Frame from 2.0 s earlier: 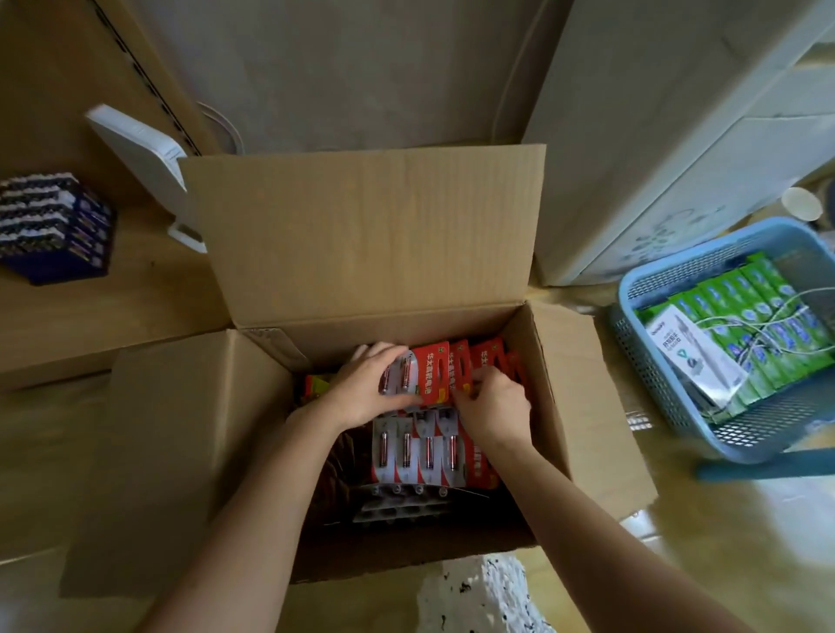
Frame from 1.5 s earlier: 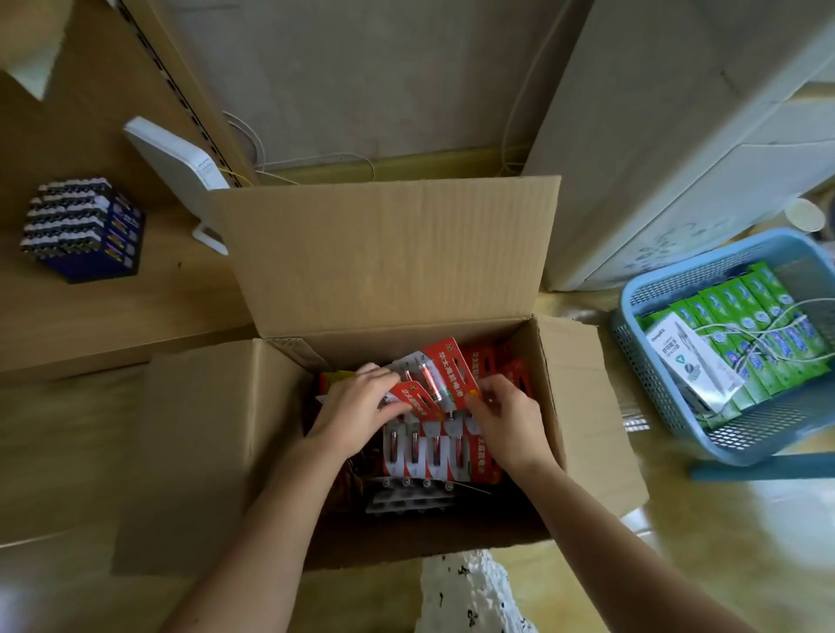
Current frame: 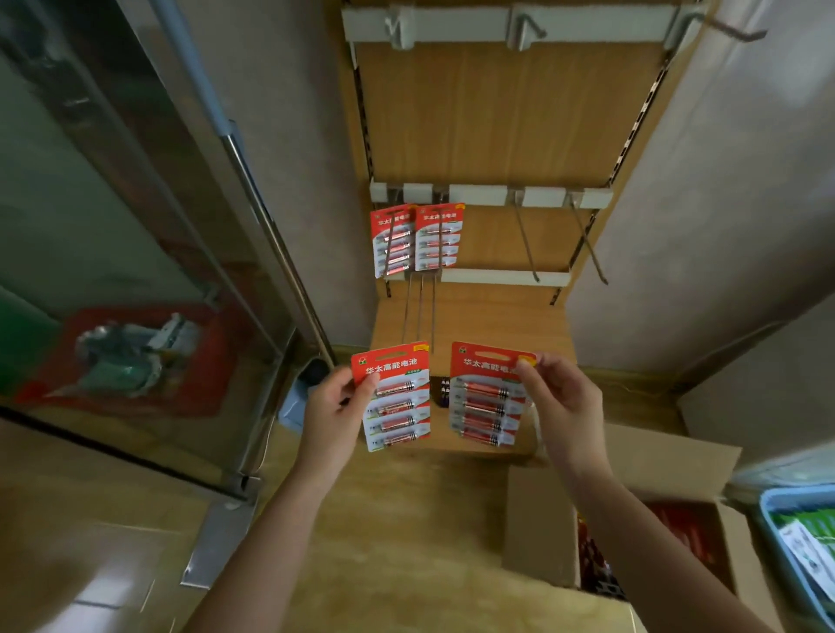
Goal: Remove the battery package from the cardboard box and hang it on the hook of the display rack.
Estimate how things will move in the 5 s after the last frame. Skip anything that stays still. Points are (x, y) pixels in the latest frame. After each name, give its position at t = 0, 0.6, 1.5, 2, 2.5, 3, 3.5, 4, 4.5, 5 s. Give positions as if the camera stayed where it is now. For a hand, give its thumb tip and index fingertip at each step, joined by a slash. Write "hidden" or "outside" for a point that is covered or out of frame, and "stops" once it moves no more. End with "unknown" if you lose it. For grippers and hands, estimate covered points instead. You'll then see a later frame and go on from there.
red and white battery pack: (394, 397) (381, 312) (380, 308) (382, 292) (392, 245) stops
red and white battery pack: (488, 394) (437, 317) (445, 317) (447, 300) (448, 253) (440, 246) stops
red and white battery pack: hidden hidden hidden hidden hidden hidden hidden (712, 506) (659, 518) (652, 520)
red and white battery pack: hidden hidden hidden hidden hidden hidden hidden (743, 532) (683, 545) (670, 541)
left hand: (376, 374)/(383, 370) (369, 291)/(375, 293) (371, 290)/(375, 282) (371, 272)/(378, 270) (382, 224)/(386, 228) (382, 299)/(377, 289) (556, 428)/(555, 431) (680, 518)/(680, 524) (652, 517)/(643, 502) (656, 529)/(634, 500)
right hand: (520, 364)/(515, 366) (457, 285)/(453, 283) (462, 280)/(458, 278) (463, 266)/(459, 263) (464, 220)/(458, 221) (471, 301)/(466, 291) (657, 464)/(642, 461) (794, 561)/(773, 553) (689, 554)/(680, 555) (674, 544)/(668, 542)

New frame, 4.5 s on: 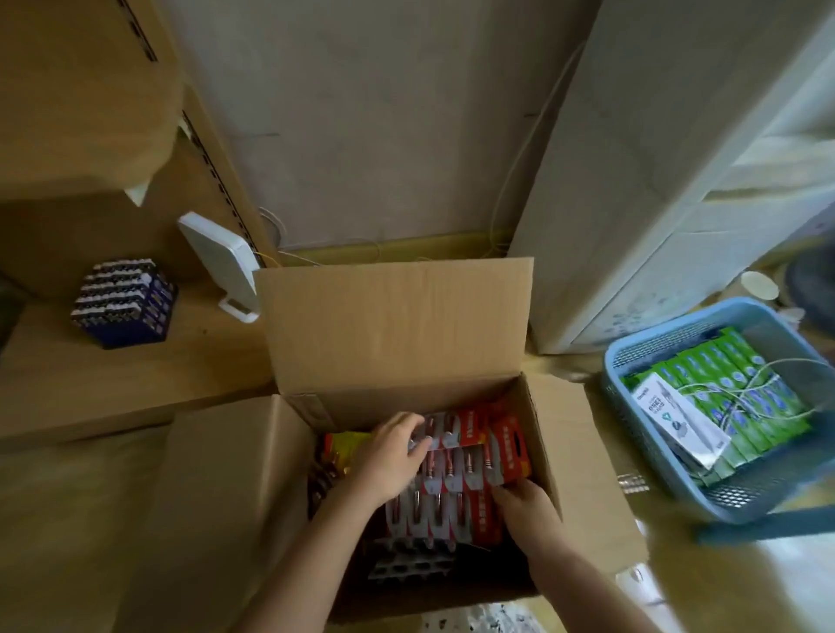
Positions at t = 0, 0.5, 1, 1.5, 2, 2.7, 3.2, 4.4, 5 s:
red and white battery pack: (444, 429) (450, 435) (435, 436) (402, 475) hidden hidden hidden hidden hidden
red and white battery pack: (478, 463) (476, 460) (476, 443) (461, 440) hidden hidden hidden hidden outside
left hand: (432, 430)/(426, 410) (452, 447)/(431, 411) (445, 480)/(416, 420) (414, 475)/(414, 452) unknown
right hand: (484, 479)/(473, 484) (478, 464)/(472, 462) (479, 450)/(472, 444) (475, 439)/(469, 438) unknown

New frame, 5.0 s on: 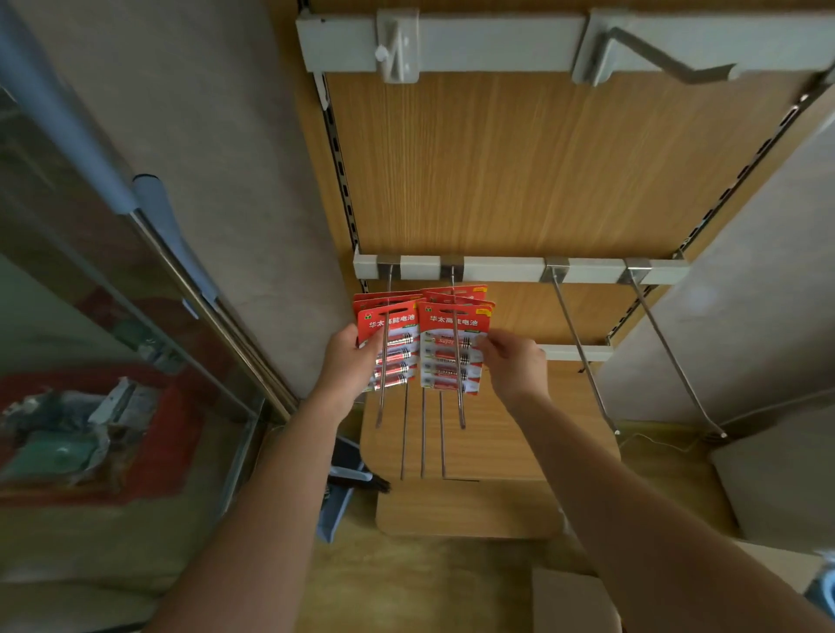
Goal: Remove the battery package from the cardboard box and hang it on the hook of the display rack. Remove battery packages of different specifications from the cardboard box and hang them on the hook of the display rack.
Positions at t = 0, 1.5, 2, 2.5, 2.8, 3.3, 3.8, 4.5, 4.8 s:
red and white battery pack: (453, 346) (439, 333) stops
red and yellow-green battery pack: hidden outside outside outside outside outside (676, 612) stops
left hand: (388, 322)/(393, 328) outside outside/(662, 620) outside/(664, 632) (674, 628)/(672, 619) outside/(671, 617) (664, 603)/(670, 605) (661, 598)/(669, 598) (659, 598)/(665, 594)
right hand: (484, 335)/(473, 340) outside outside/(727, 631) outside outside outside outside outside/(769, 630) outside/(734, 619)

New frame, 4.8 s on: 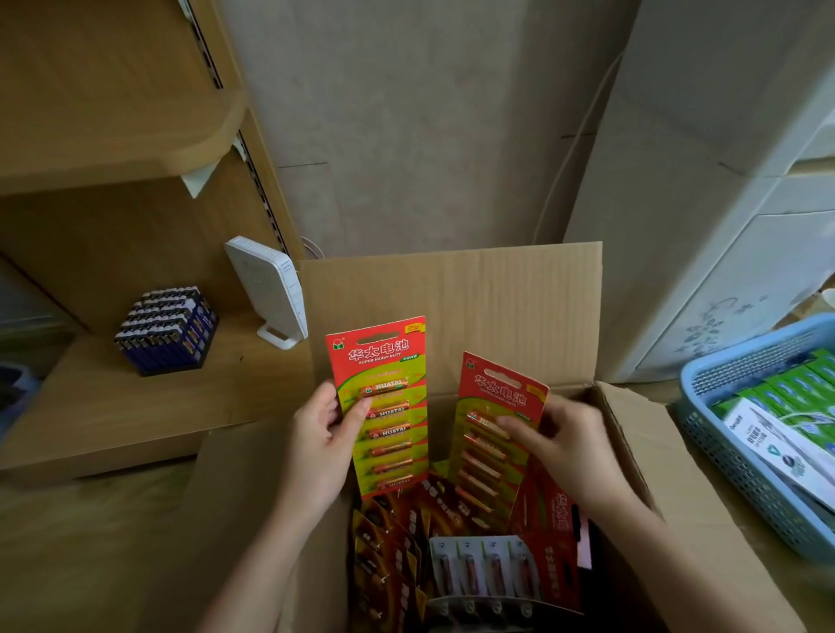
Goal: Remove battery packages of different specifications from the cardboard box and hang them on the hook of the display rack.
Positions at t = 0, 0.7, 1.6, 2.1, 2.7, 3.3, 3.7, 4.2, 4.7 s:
red and yellow-green battery pack: (384, 407) outside hidden hidden hidden outside outside outside outside
red and yellow-green battery pack: (494, 441) hidden hidden hidden hidden outside outside outside outside
left hand: (368, 398)/(373, 385) outside unknown

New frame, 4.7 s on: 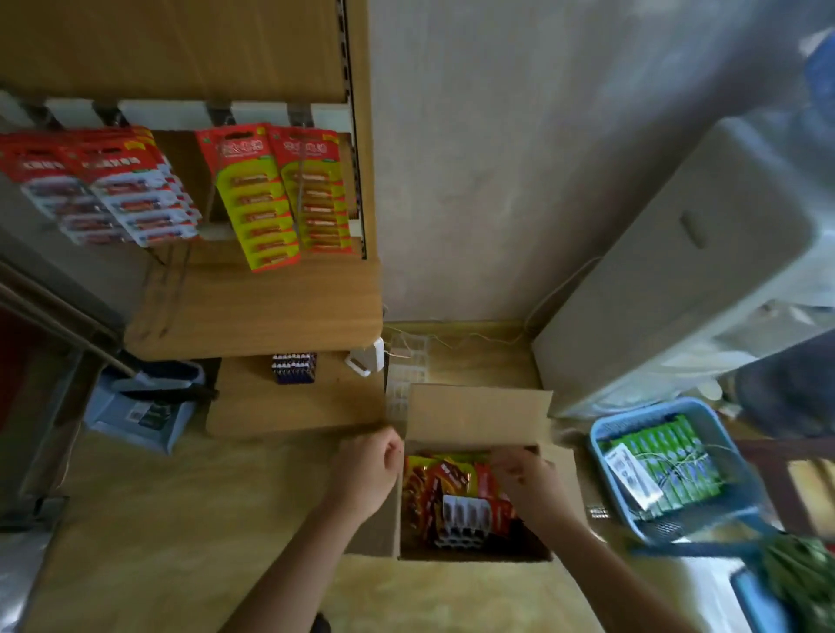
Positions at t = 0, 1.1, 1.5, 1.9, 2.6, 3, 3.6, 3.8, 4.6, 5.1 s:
red and yellow-green battery pack: hidden (479, 492) (479, 492) (478, 492) (481, 469) (464, 441) (224, 385) (181, 344) (201, 300) (240, 215)
red and white battery pack: (475, 514) (475, 514) (479, 511) (521, 496) (536, 462) (554, 434) (358, 383) (283, 346) (249, 291) (224, 265)
left hand: (400, 443)/(406, 443) (448, 465)/(453, 463) (439, 472)/(439, 466) (479, 482)/(480, 456) (466, 447)/(468, 445) (428, 401)/(431, 394) (206, 336)/(205, 327) (171, 303)/(174, 296) (179, 245)/(177, 243) (209, 169)/(212, 172)
right hand: (499, 460)/(485, 463) (506, 509)/(504, 485) (490, 501)/(494, 502) (521, 482)/(523, 477) (547, 452)/(549, 450) (573, 402)/(569, 404) (363, 333)/(362, 332) (291, 305)/(290, 302) (251, 250)/(257, 248) (208, 225)/(231, 238)

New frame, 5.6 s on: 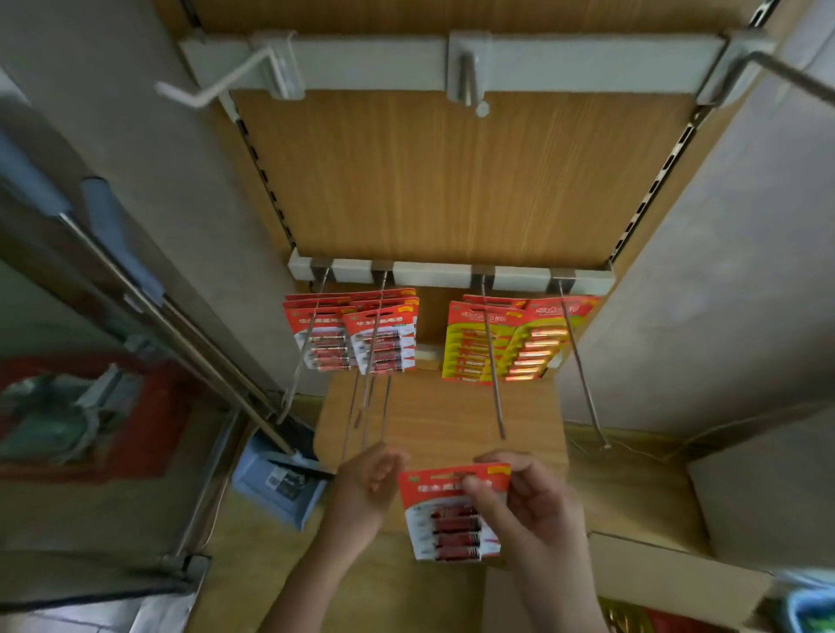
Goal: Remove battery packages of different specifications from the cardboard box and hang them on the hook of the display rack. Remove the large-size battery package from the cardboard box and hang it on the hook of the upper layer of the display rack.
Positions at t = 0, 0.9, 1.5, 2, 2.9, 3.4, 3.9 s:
red and white battery pack: (454, 513) (287, 457) (294, 463) (301, 443) (324, 349) (324, 349) hidden
left hand: (425, 457)/(416, 472) (179, 509)/(190, 511) (209, 494)/(221, 489) (258, 425)/(266, 389) (308, 460)/(314, 444) outside outside
right hand: (467, 488)/(470, 480) (286, 417)/(292, 411) (292, 443)/(294, 435) (302, 411)/(305, 406) (379, 478)/(378, 445) outside outside

